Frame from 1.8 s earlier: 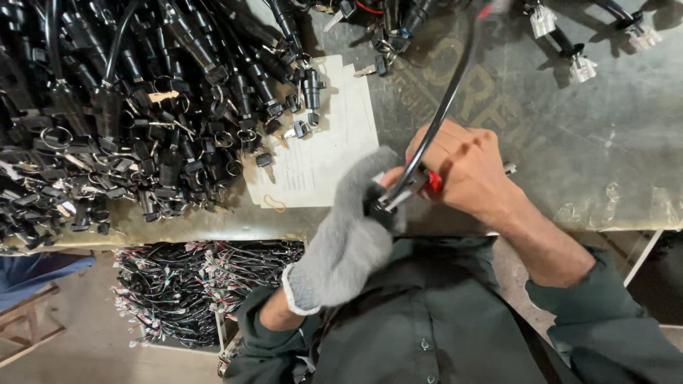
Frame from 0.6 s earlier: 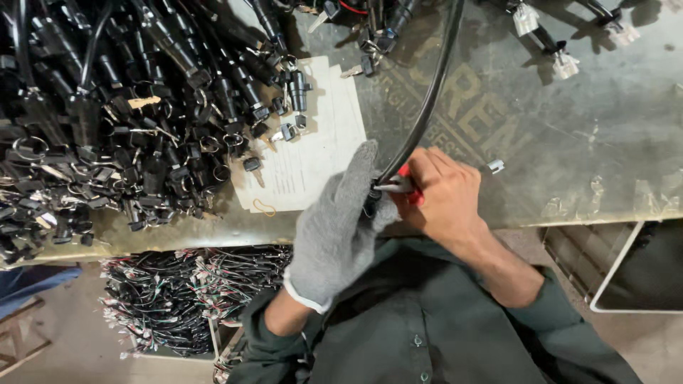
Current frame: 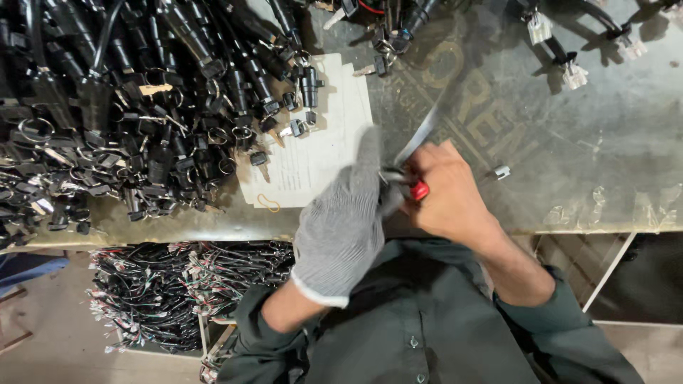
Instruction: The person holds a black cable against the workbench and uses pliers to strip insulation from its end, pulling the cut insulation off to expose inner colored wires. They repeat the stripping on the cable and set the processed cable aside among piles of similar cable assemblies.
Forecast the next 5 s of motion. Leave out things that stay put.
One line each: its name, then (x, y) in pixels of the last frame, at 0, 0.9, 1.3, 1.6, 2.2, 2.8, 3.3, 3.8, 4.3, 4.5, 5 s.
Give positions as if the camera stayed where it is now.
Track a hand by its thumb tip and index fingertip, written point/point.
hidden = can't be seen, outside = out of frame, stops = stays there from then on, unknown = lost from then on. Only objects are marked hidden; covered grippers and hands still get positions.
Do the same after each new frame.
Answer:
red and yellow pliers: (413, 185) (439, 126) stops
black cable with key switch: hidden outside (465, 126) (468, 177) (350, 192) (533, 280) (289, 137) (276, 211) (313, 120) (306, 164) (279, 230)
left hand: (390, 205)/(373, 143) (229, 192)/(168, 157) (442, 229)/(433, 179) (386, 184)/(395, 170) (324, 199)/(355, 177) (491, 301)/(490, 274) (372, 173)/(371, 147) (394, 202)/(362, 160) (403, 204)/(386, 153) (409, 221)/(407, 183) (409, 243)/(416, 218)
right hand: (405, 181)/(410, 167) outside (490, 143)/(471, 118) (443, 245)/(411, 239) (389, 223)/(403, 225) outside/(622, 333) (395, 189)/(385, 159) (424, 198)/(400, 167) (418, 187)/(405, 174) (409, 200)/(402, 191) (412, 235)/(375, 204)

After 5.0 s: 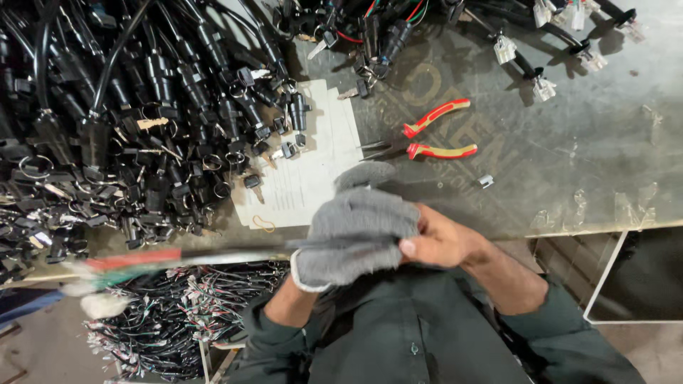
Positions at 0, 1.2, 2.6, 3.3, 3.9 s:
red and yellow pliers: (419, 140) (423, 182) (417, 189) (432, 206) (423, 211)
black cable with key switch: (272, 251) (451, 138) (411, 127) (451, 134) (446, 134)
left hand: (398, 256)/(403, 231) (374, 211)/(386, 177) (407, 235)/(368, 181) (409, 230)/(386, 187) (393, 225)/(375, 171)
right hand: (403, 248)/(365, 220) (414, 188)/(406, 165) (411, 188)/(408, 166) (412, 205)/(430, 189) (411, 219)/(425, 198)

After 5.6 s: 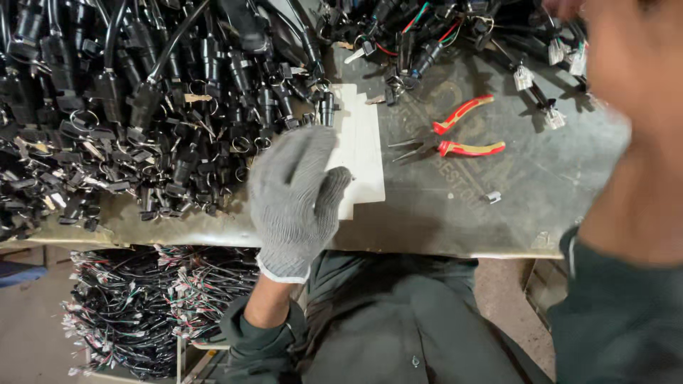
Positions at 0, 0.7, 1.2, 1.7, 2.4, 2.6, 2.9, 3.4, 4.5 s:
black cable with key switch: hidden (350, 258) (359, 220) (502, 302) (304, 185) (307, 198) (283, 197) (295, 142) (303, 201)
left hand: (352, 174)/(329, 135) (405, 228)/(392, 202) (335, 226)/(366, 206) (459, 312)/(463, 292) (364, 195)/(364, 177) (364, 214)/(354, 190) (383, 214)/(362, 183) (375, 199)/(352, 150) (391, 246)/(393, 234)
right hand: (553, 66)/(540, 52) (378, 258)/(372, 255) (384, 237)/(404, 222) outside/(618, 321) (393, 211)/(388, 190) (395, 205)/(387, 181) (403, 207)/(389, 183) (388, 204)/(383, 178) (395, 245)/(363, 212)

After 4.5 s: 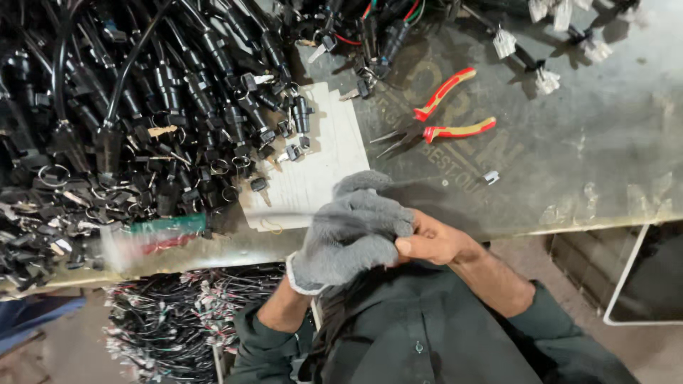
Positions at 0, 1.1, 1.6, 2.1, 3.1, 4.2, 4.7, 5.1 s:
red and yellow pliers: (431, 124) (508, 147) (424, 199) (422, 200) (438, 220) (433, 218) (427, 157) (427, 157)
black cable with key switch: (293, 218) (455, 118) (457, 160) (418, 139) (480, 156) (477, 168) hidden hidden
left hand: (390, 255)/(390, 241) (410, 232)/(403, 184) (405, 245)/(391, 175) (412, 233)/(379, 176) (408, 258)/(413, 188) (406, 262)/(411, 193) (99, 190)/(33, 151) (341, 172)/(319, 122)
right hand: (400, 248)/(362, 214) (445, 163)/(442, 148) (391, 197)/(418, 183) (413, 210)/(419, 184) (395, 203)/(420, 194) (385, 199)/(408, 194) (400, 73)/(411, 48) unknown

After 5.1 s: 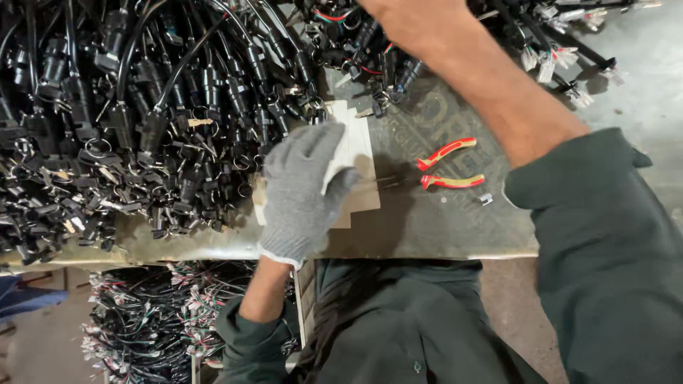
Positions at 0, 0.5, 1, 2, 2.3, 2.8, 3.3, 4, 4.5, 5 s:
black cable with key switch: hidden (437, 159) (356, 215) (472, 257) (416, 166) (291, 191) (280, 203) (295, 149) (336, 143) (335, 140)
left hand: (351, 172)/(338, 125) (412, 239)/(405, 204) (323, 253)/(351, 244) (423, 269)/(416, 249) (379, 227)/(393, 252) (373, 209)/(370, 189) (380, 220)/(357, 196) (372, 205)/(336, 160) (371, 201)/(343, 156) (389, 220)/(400, 190)

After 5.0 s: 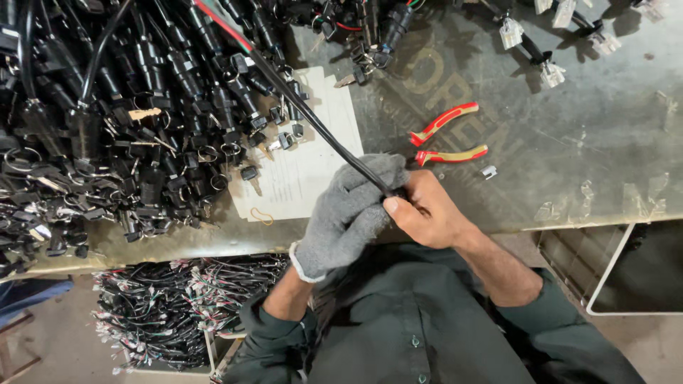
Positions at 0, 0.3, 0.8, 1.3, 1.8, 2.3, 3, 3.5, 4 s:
red and yellow pliers: (427, 147) (427, 147) (427, 147) (427, 147) (427, 147) (422, 147) (408, 196) (400, 198) (417, 205)
black cable with key switch: (315, 123) (301, 174) (418, 93) (483, 139) (474, 131) (390, 109) (440, 141) (388, 124) (431, 123)
left hand: (384, 216)/(395, 180) (393, 239)/(395, 225) (404, 195)/(398, 134) (390, 204)/(385, 157) (389, 205)/(382, 161) (349, 197)/(366, 180) (365, 225)/(365, 175) (387, 238)/(355, 176) (371, 223)/(361, 178)
right hand: (391, 207)/(369, 194) (394, 238)/(369, 218) (398, 202)/(411, 171) (412, 185)/(401, 167) (411, 179)/(397, 171) (401, 177)/(416, 120) (382, 191)/(401, 177) (390, 204)/(394, 182) (413, 204)/(423, 191)

